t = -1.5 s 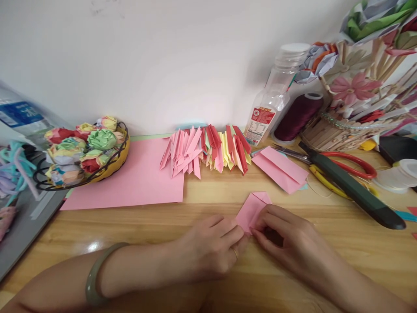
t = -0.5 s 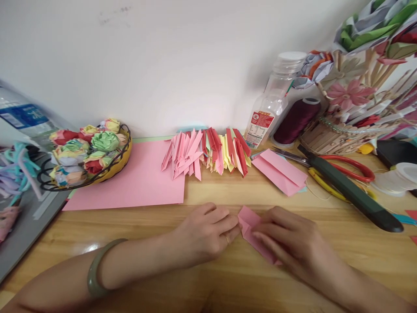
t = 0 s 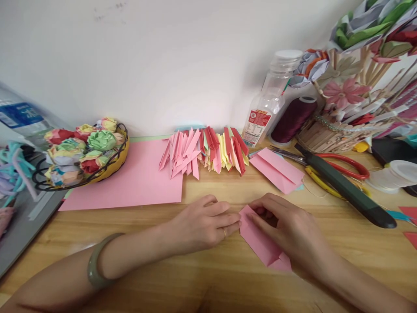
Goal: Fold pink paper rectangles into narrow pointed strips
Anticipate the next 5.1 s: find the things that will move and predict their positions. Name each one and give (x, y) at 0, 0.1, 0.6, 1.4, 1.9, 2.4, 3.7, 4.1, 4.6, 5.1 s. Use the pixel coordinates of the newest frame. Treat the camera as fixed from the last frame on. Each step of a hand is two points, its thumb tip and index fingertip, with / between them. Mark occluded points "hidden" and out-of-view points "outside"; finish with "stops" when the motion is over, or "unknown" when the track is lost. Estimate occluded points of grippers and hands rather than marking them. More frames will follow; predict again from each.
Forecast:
pink folded paper piece: (263, 241) (263, 243) (263, 242) (262, 244) (264, 242) (264, 241) (246, 210) stops
left hand: (235, 226)/(239, 225) (233, 223)/(241, 221) (235, 223)/(244, 220) (233, 225)/(244, 222) (232, 225)/(243, 222) (232, 225)/(241, 222) (234, 215)/(234, 220) (232, 211)/(233, 218) (232, 208)/(230, 215) (231, 207)/(229, 216)
right hand: (251, 211)/(253, 214) (251, 211)/(254, 217) (260, 224)/(248, 221) (261, 225)/(246, 225) (271, 218)/(251, 216) (275, 222)/(264, 225) (263, 217)/(265, 222) (262, 213)/(263, 221) (262, 209)/(263, 218) (267, 210)/(261, 219)

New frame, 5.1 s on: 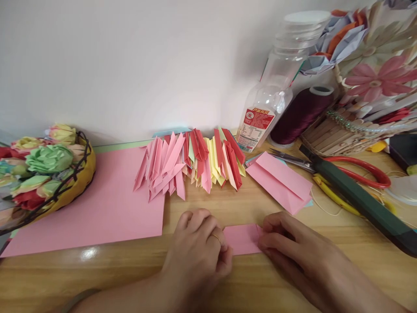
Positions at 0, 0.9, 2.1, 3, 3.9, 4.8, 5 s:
pink folded paper piece: (242, 239) (243, 239) (236, 240) (233, 242) (234, 236) (229, 236) (229, 237)
left hand: (224, 238)/(222, 249) (234, 257)/(241, 253) (219, 235)/(226, 241) (226, 254)/(219, 252) (215, 234)/(216, 243) (215, 256)/(225, 240) (214, 267)/(222, 245)
right hand: (270, 243)/(263, 252) (295, 286)/(256, 258) (261, 251)/(243, 232) (256, 242)/(250, 243) (254, 231)/(254, 242) (279, 268)/(242, 246) (281, 267)/(243, 242)

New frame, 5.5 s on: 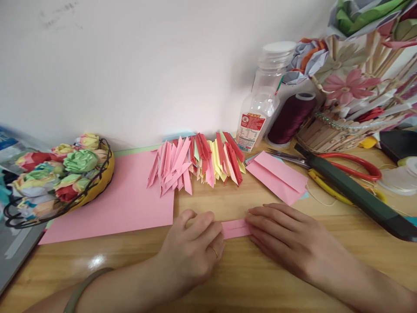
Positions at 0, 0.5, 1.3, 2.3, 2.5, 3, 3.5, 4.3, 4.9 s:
pink folded paper piece: (235, 229) (233, 228) (233, 228) hidden hidden hidden (230, 220) (227, 203) (164, 168)
left hand: (224, 233)/(225, 236) (224, 227)/(223, 232) (217, 222)/(213, 221) (229, 232)/(228, 232) (226, 228)/(226, 225) (216, 220)/(221, 215) (221, 225)/(222, 211) (212, 214)/(213, 199) (160, 174)/(159, 157)
right hand: (264, 241)/(249, 234) (248, 223)/(250, 226) (251, 216)/(257, 218) (228, 238)/(225, 221) (228, 234)/(225, 217) (225, 229)/(222, 211) (237, 227)/(232, 209) (251, 204)/(249, 188) (280, 181)/(285, 167)

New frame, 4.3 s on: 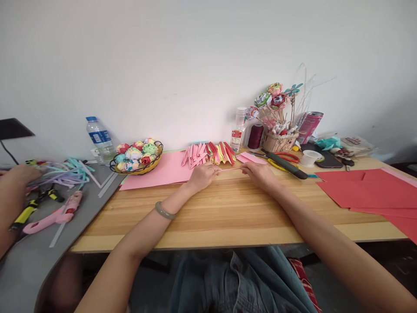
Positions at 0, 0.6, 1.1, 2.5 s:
pink folded paper piece: (228, 169) (199, 150) stops
pink folded paper piece: (252, 158) (250, 160) (244, 159) (228, 189)
left hand: (220, 175)/(221, 169) (195, 154)/(194, 147) (225, 178)/(228, 163) (223, 188)/(220, 185)
right hand: (240, 172)/(239, 166) (254, 162)/(256, 156) (242, 171)/(241, 165) (234, 184)/(233, 179)

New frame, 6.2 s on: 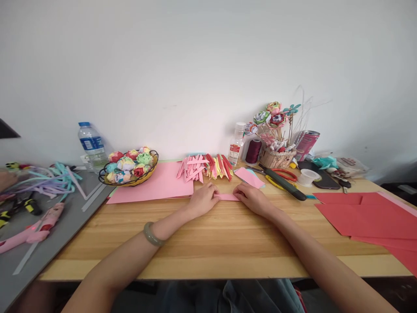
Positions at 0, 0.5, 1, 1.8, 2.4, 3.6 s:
left hand: (220, 196)/(218, 191) (219, 193)/(217, 188) (219, 189)/(218, 186) (216, 186)/(216, 183) (218, 194)/(217, 189) (216, 197)/(214, 197)
right hand: (232, 194)/(230, 188) (234, 193)/(232, 188) (234, 190)/(232, 185) (238, 187)/(235, 182) (240, 194)/(237, 188) (241, 195)/(237, 197)

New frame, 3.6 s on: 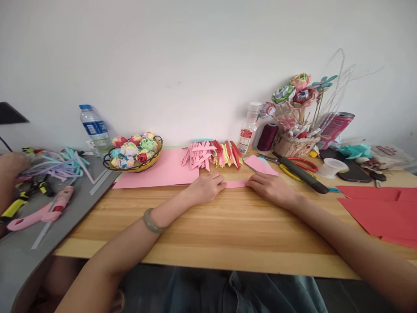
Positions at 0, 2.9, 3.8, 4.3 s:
pink folded paper piece: (236, 184) (204, 147) stops
pink folded paper piece: (260, 165) (237, 181) (236, 179) (233, 177)
left hand: (223, 187)/(222, 187) (202, 225)/(204, 230) (228, 191)/(229, 184) (225, 178)/(223, 175)
right hand: (251, 186)/(247, 188) (250, 179)/(235, 171) (240, 185)/(236, 179) (240, 179)/(237, 175)

